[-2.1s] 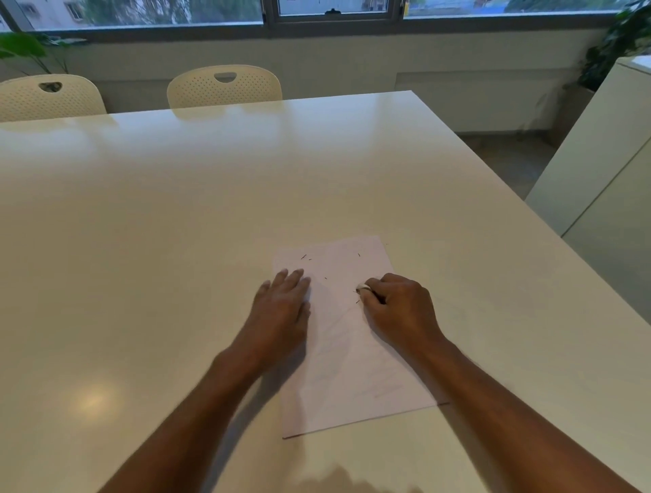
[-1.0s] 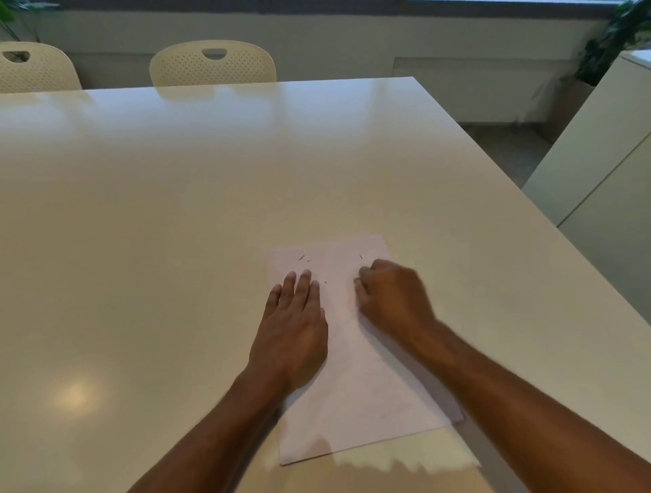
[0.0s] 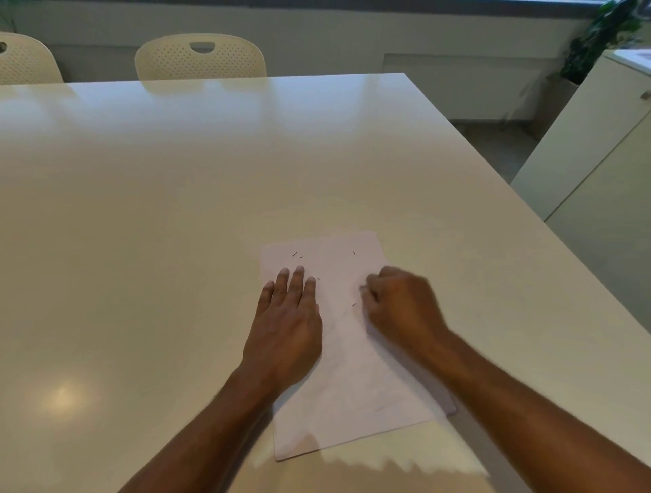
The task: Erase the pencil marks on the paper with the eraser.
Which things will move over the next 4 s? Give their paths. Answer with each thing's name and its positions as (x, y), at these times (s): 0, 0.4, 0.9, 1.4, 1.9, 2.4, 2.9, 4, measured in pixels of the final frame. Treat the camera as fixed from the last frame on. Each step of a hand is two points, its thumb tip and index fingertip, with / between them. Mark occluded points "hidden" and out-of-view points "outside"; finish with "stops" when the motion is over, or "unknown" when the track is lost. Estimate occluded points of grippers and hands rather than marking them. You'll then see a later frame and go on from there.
small white eraser in a dark sleeve: (364, 288) (347, 308) (391, 279) (354, 311) (394, 284) (362, 308) (394, 286) (365, 326)
right hand: (370, 291)/(378, 302) (355, 318)/(366, 328) (393, 276)/(401, 287) (362, 324)/(372, 333) (398, 287)/(406, 297) (369, 317)/(379, 327) (398, 289)/(406, 302) (370, 333)/(379, 344)

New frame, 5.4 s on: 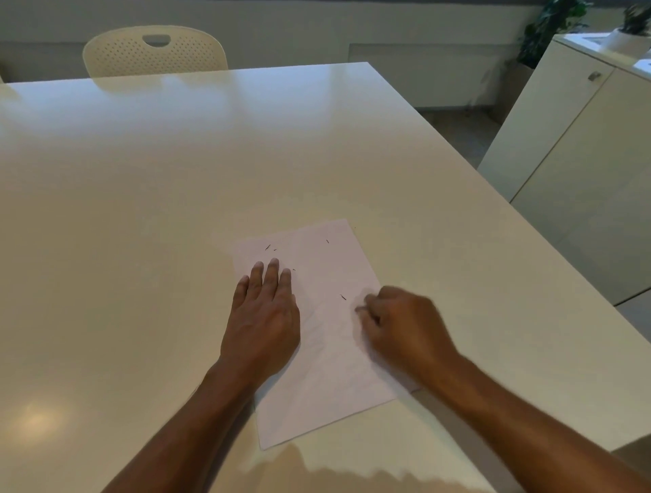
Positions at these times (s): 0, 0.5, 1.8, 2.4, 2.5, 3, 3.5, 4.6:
small white eraser in a dark sleeve: (361, 307) (366, 300) (333, 288) (347, 276) (321, 302) (332, 288) (340, 285) (278, 325)
left hand: (286, 299)/(283, 269) (287, 299)/(283, 268) (286, 297)/(282, 263) (286, 297)/(282, 264) (286, 297)/(282, 265) (287, 295)/(284, 263) (256, 293)/(264, 290) (269, 360)/(253, 287)
right hand: (368, 319)/(379, 327) (370, 312)/(380, 320) (335, 288)/(344, 297) (352, 272)/(360, 282) (328, 313)/(334, 321) (334, 288)/(342, 300) (343, 284)/(348, 300) (280, 327)/(291, 342)

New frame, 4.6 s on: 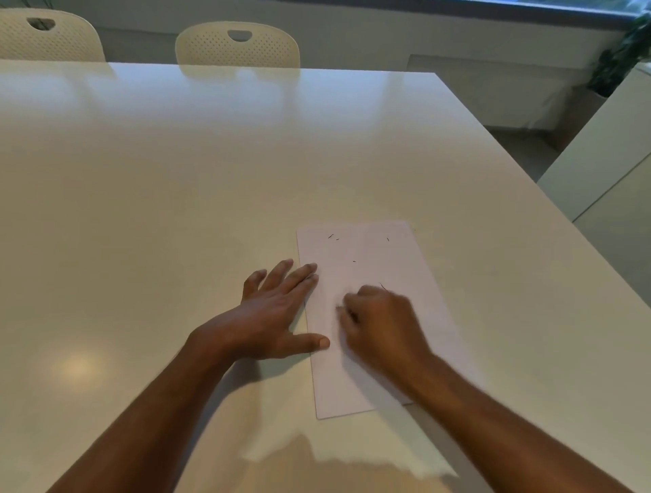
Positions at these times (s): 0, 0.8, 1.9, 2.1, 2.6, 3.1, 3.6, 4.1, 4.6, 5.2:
small white eraser in a dark sleeve: (341, 307) (321, 317) (360, 289) (324, 323) (334, 270) (347, 300) (341, 321) (378, 288) (338, 335) (373, 301)
right hand: (343, 310)/(351, 326) (321, 314)/(330, 328) (362, 285)/(372, 298) (326, 325)/(337, 342) (336, 263)/(344, 276) (353, 300)/(361, 314) (346, 322)/(358, 339) (384, 289)/(391, 302) (344, 342)/(355, 357) (382, 306)/(389, 319)

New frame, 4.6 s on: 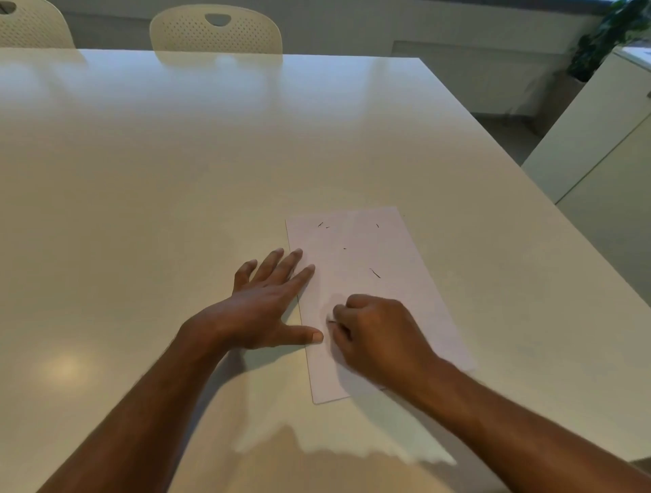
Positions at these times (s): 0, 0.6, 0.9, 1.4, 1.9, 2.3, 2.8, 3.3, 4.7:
small white eraser in a dark sleeve: (332, 321) (365, 286) (384, 274) (349, 312) (377, 287) (389, 277) (391, 281) (357, 314) (403, 278)
right hand: (338, 328)/(350, 342) (374, 291)/(381, 303) (388, 273)/(395, 285) (356, 326)/(369, 336) (383, 290)/(392, 301) (393, 279)/(401, 292) (394, 280)/(404, 294) (363, 322)/(373, 331) (406, 277)/(412, 292)

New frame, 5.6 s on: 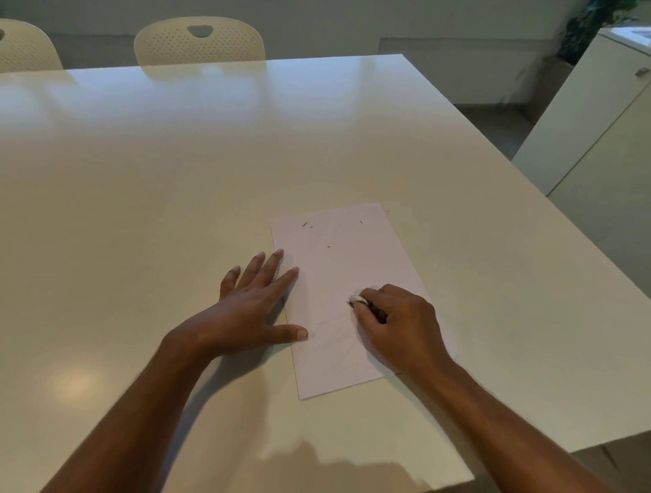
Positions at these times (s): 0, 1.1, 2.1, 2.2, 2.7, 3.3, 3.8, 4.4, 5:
small white eraser in a dark sleeve: (359, 301) (315, 326) (329, 303) (296, 346) (333, 303) (303, 347) (344, 307) (339, 323) (377, 291)
left hand: (307, 333)/(298, 266) (308, 378)/(297, 292) (307, 376)/(297, 292) (307, 376)/(297, 291) (307, 376)/(297, 291) (307, 379)/(296, 292) (306, 376)/(296, 292) (307, 377)/(297, 292) (313, 323)/(304, 265)
right hand: (361, 304)/(353, 302) (318, 327)/(330, 345) (333, 300)/(343, 317) (298, 348)/(309, 362) (336, 303)/(346, 316) (306, 349)/(317, 365) (349, 310)/(361, 322) (345, 330)/(358, 342) (379, 292)/(378, 302)

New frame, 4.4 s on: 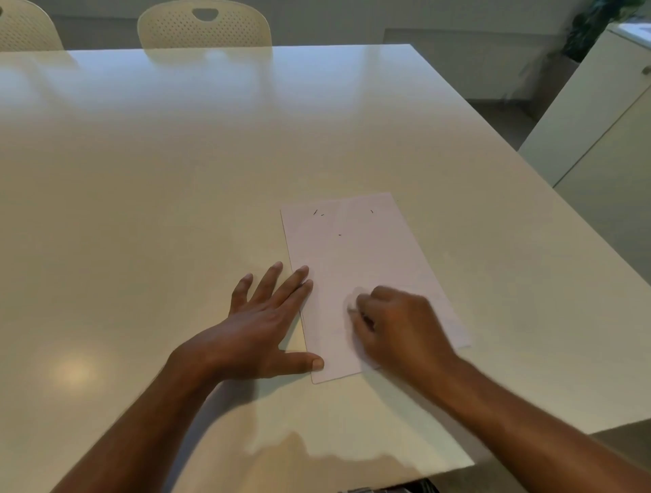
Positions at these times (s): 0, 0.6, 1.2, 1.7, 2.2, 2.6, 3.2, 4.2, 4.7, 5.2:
small white eraser in a dark sleeve: (353, 309) (391, 279) (404, 251) (388, 234) (404, 234) (408, 238) (379, 297) (369, 298) (392, 283) (422, 265)
left hand: (321, 361)/(310, 278) (327, 309)/(317, 251) (332, 263)/(331, 243) (388, 236)/(389, 232) (358, 231)/(371, 231) (354, 225)/(366, 211) (336, 277)/(350, 259) (338, 278)/(352, 259) (336, 276)/(351, 258) (339, 274)/(353, 254)
right hand: (359, 316)/(372, 327) (393, 279)/(391, 289) (408, 247)/(405, 261) (396, 234)/(392, 254) (405, 230)/(402, 244) (410, 233)/(412, 247) (384, 299)/(391, 310) (374, 303)/(384, 317) (396, 288)/(403, 297) (427, 267)/(436, 279)

